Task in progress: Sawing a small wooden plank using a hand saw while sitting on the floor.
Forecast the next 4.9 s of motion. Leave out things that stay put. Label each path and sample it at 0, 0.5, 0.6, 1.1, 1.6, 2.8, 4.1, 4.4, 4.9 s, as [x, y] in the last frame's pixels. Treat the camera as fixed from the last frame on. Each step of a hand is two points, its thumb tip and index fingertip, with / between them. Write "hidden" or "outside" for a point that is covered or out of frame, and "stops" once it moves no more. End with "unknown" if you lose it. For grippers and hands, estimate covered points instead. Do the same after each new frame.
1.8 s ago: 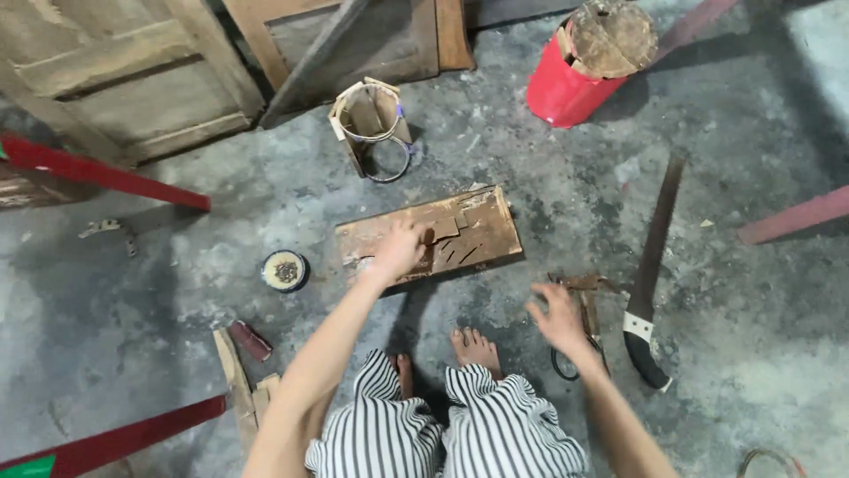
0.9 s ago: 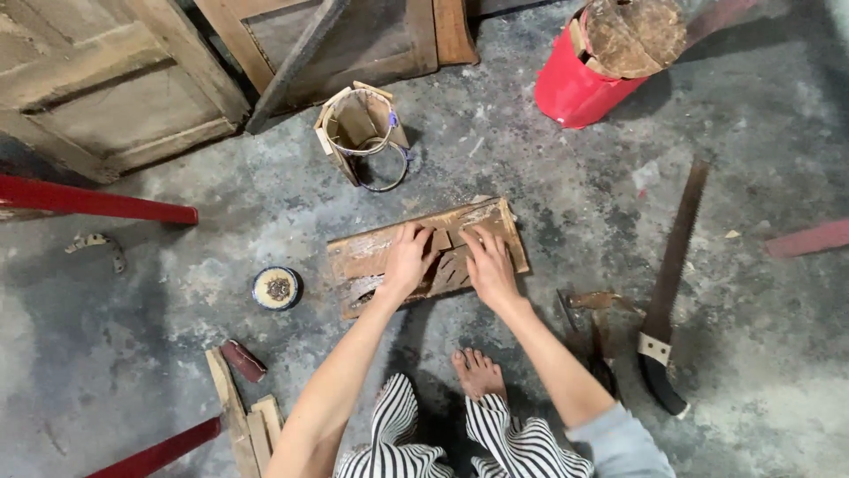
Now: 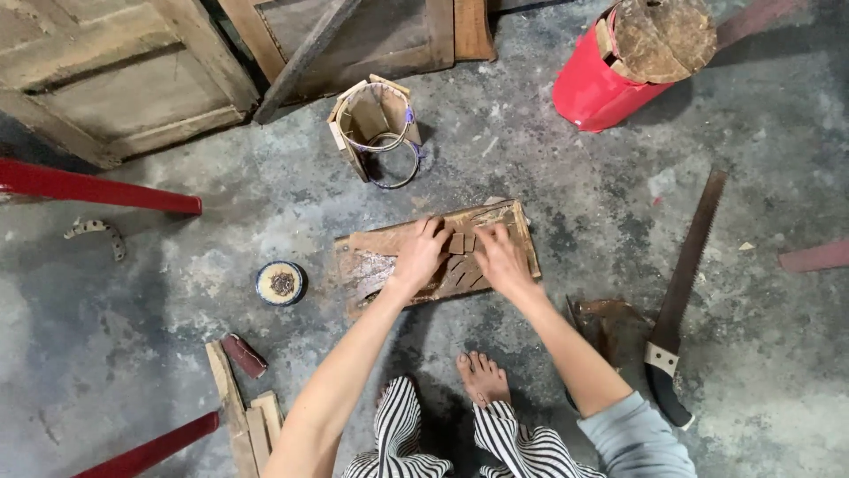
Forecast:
hand saw with black handle: [678, 297] [678, 297] [678, 297] [678, 297] [678, 297] [683, 290] [533, 304] [500, 266] [490, 267]
small thin brown wooden plank: [411, 242] [411, 255] [411, 256] [414, 254] [412, 251] [416, 254] [413, 260] stops
right hand: [475, 250]/[473, 230] [474, 254]/[467, 235] [474, 254]/[467, 235] [474, 252]/[468, 233] [495, 255]/[493, 230] [644, 375]/[667, 375] [526, 370]/[530, 365] [501, 351]/[506, 355] [506, 359]/[511, 358]

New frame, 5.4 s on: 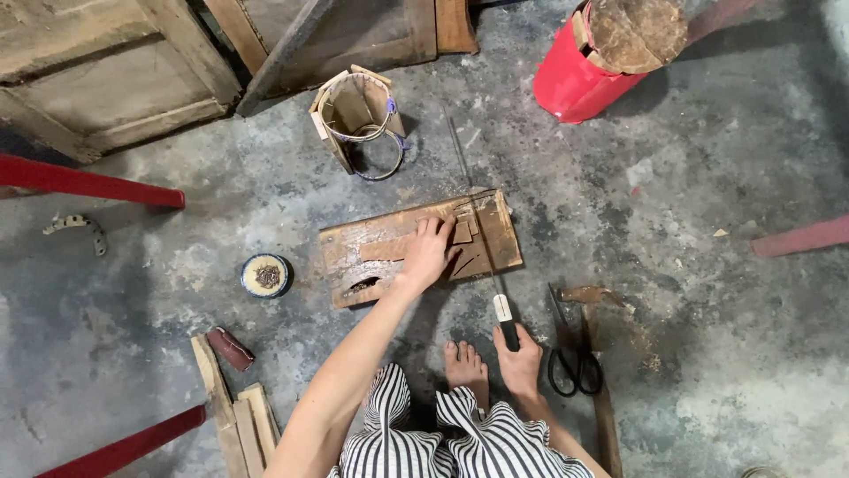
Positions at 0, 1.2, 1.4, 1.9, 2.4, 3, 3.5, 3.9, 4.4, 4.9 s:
hand saw with black handle: [487, 250] [477, 234] [475, 234] [471, 237] [476, 242] [486, 245] [484, 244] [485, 241] [485, 244] [477, 243]
left hand: [456, 246]/[449, 215] [447, 242]/[444, 224] [450, 242]/[447, 225] [453, 242]/[446, 222] [449, 240]/[449, 224] [448, 239]/[448, 222] [451, 236]/[448, 224] [450, 235]/[446, 222] [451, 236]/[446, 226] [454, 237]/[449, 232]
right hand: [496, 333]/[500, 336] [486, 325]/[490, 332] [485, 320]/[490, 337] [481, 333]/[485, 335] [482, 336]/[484, 336] [489, 335]/[491, 336] [487, 333]/[490, 333] [488, 334]/[490, 332] [490, 336]/[493, 338] [489, 341]/[490, 341]

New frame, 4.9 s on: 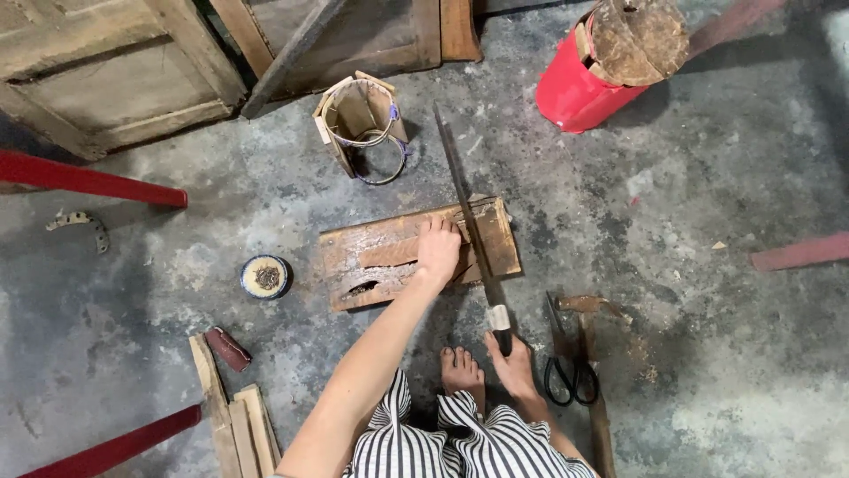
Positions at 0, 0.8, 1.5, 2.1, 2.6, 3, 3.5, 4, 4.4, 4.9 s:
hand saw with black handle: [478, 242] [472, 235] [490, 258] [481, 260] [478, 250] [476, 244] [473, 229] [482, 262] [485, 269] [488, 271]
right hand: [487, 340]/[489, 339] [486, 318]/[488, 335] [493, 349]/[498, 351] [491, 356]/[495, 357] [491, 345]/[495, 347] [493, 334]/[496, 343] [486, 323]/[489, 327] [494, 349]/[498, 346] [496, 361]/[499, 363] [498, 366]/[502, 366]

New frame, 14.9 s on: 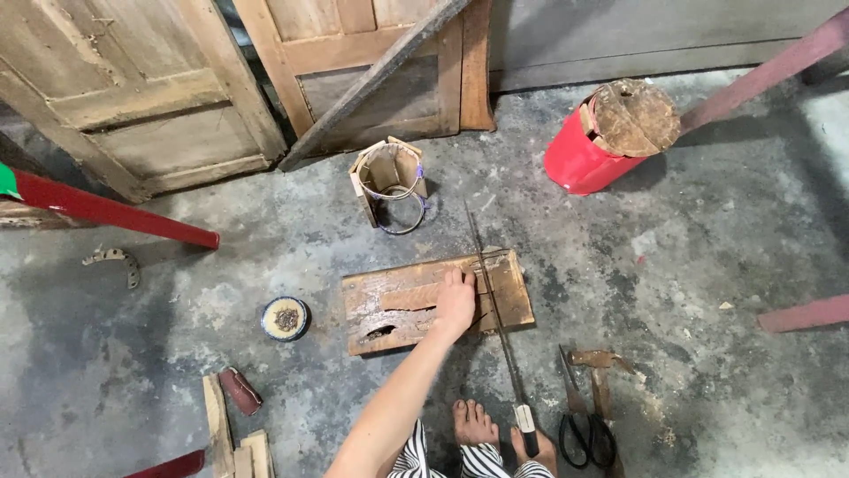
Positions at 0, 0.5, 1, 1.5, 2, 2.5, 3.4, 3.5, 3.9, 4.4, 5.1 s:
hand saw with black handle: [501, 333] [501, 333] [500, 332] [500, 331] [501, 333] [511, 323] [493, 310] [492, 307] [492, 305] [486, 285] [495, 316]
right hand: [512, 433]/[515, 435] [512, 431]/[517, 444] [512, 430]/[516, 434] [511, 430]/[515, 437] [512, 431]/[517, 438] [514, 423]/[516, 425] [504, 407]/[506, 405] [504, 405]/[507, 404] [503, 403]/[506, 401] [498, 385]/[500, 385] [506, 412]/[509, 416]

